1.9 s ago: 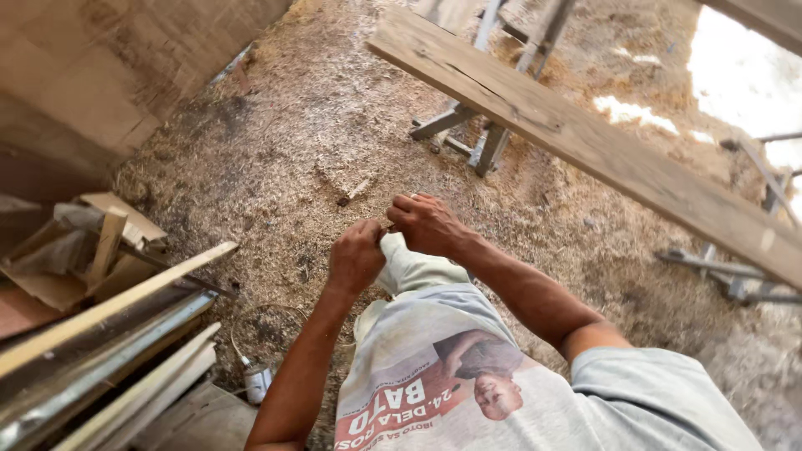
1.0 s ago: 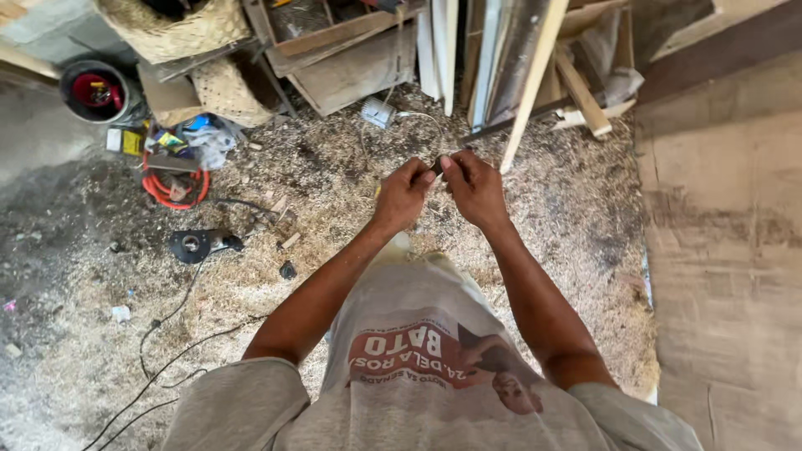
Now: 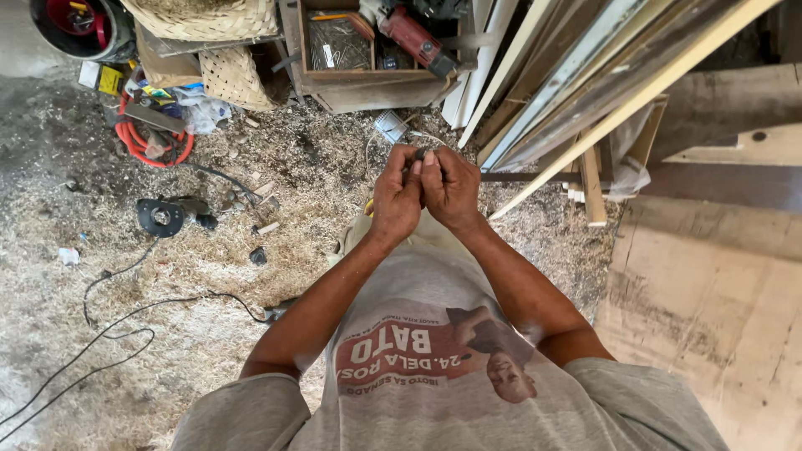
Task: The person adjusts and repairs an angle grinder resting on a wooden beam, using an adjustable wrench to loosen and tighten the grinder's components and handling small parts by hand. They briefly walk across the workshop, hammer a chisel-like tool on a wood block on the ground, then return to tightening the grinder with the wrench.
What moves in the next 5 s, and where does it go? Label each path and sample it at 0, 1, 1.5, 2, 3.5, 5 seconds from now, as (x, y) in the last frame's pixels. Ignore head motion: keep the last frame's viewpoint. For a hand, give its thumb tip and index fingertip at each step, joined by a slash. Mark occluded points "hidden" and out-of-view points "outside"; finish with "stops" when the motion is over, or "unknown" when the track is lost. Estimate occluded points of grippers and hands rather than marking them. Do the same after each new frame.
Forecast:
small black open-end wrench: (421, 155) (446, 124) (373, 242) (342, 406) outside outside
left hand: (419, 161)/(423, 161) (448, 129)/(441, 124) (347, 233)/(352, 231) (327, 402)/(328, 394) outside outside
right hand: (429, 156)/(435, 172) (452, 117)/(461, 135) (356, 231)/(367, 227) (323, 418)/(332, 407) outside outside

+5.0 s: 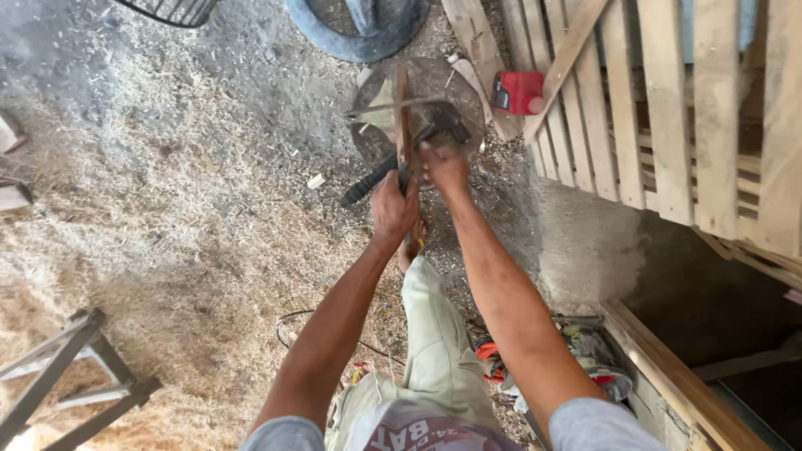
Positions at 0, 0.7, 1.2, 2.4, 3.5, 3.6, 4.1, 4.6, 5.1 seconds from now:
small black open-end wrench: (403, 179) (398, 167) (263, 192) outside outside outside (17, 155) (18, 139) (22, 135)
claw hammer with black handle: (399, 160) (508, 191) (347, 253) outside outside outside outside outside outside
left hand: (417, 177)/(404, 180) (409, 170)/(393, 160) (269, 202)/(285, 188) outside outside outside (11, 155)/(16, 148) (23, 146)/(32, 140) (29, 141)/(35, 136)
right hand: (417, 130)/(419, 148) (496, 167)/(502, 178) (326, 243)/(341, 246) outside outside outside outside outside outside

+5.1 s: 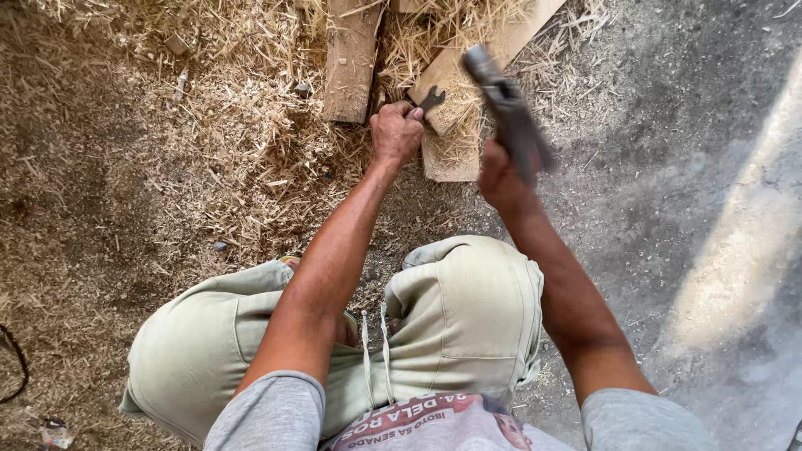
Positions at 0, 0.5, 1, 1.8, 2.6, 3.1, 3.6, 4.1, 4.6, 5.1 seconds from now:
claw hammer with black handle: (511, 135) (500, 137) (484, 126) (484, 131) (484, 136) (490, 134) (471, 137) (474, 133) (473, 134) (502, 143)
left hand: (416, 108)/(420, 118) (418, 109)/(423, 117) (418, 104)/(424, 114) (423, 104)/(431, 116) (432, 93)/(432, 115) (421, 104)/(437, 131) (422, 104)/(430, 127) (430, 101)/(433, 126) (432, 100)/(434, 125) (416, 84)/(421, 104)
right hand: (484, 143)/(480, 132) (476, 140)/(480, 140) (475, 129)/(477, 114) (474, 126)/(475, 132) (475, 129)/(476, 143) (483, 131)/(476, 142) (460, 137)/(468, 149) (461, 132)/(474, 144) (465, 129)/(476, 145) (494, 132)/(495, 157)

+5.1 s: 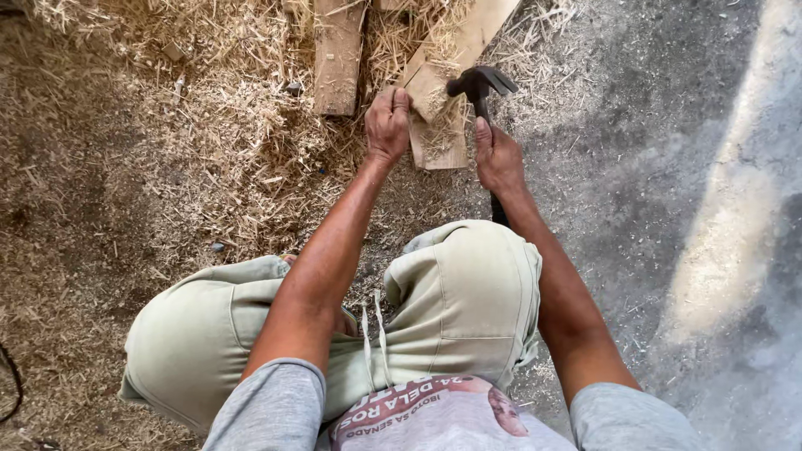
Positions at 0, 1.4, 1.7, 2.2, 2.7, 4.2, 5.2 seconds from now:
small black open-end wrench: hidden (418, 96) (414, 101) (415, 101) (418, 99) (424, 79) (420, 96)
claw hammer with black handle: (486, 134) (471, 110) (456, 124) (452, 122) (453, 119) (481, 122) (476, 119)
left hand: (401, 81)/(407, 101) (412, 102)/(418, 113) (416, 103)/(418, 116) (414, 104)/(419, 113) (418, 104)/(422, 114) (414, 70)/(420, 103) (412, 100)/(418, 117)
right hand: (478, 123)/(481, 149) (461, 111)/(462, 116) (446, 119)/(453, 127) (443, 118)/(453, 127) (444, 114)/(453, 120) (469, 111)/(474, 129) (468, 121)/(471, 130)

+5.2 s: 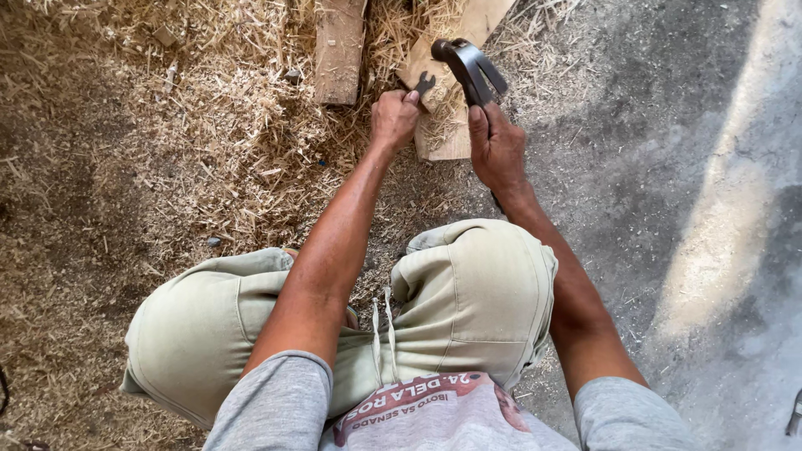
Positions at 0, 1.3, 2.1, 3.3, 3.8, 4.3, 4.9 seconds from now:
claw hammer with black handle: (481, 109) (455, 114) (474, 103) (478, 114) (485, 110) (471, 108) (484, 103)
right hand: (474, 111)/(476, 121) (445, 110)/(452, 119) (467, 102)/(467, 117) (469, 102)/(470, 128) (479, 109)/(480, 132) (463, 111)/(471, 132) (472, 115)/(474, 116)

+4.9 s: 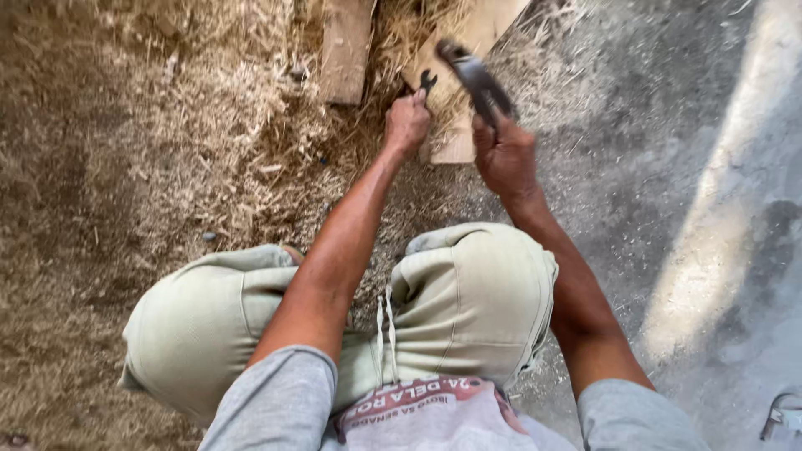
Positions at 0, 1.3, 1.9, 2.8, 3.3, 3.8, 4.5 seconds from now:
small black open-end wrench: (426, 85) (443, 43) (713, 10) outside outside outside outside
claw hammer with black handle: (490, 110) (532, 118) outside outside outside outside outside
left hand: (425, 82)/(425, 113) (440, 29)/(438, 73) outside/(628, 140) outside outside outside outside
right hand: (478, 122)/(479, 123) (517, 99)/(514, 134) (792, 206)/(697, 247) outside outside outside outside

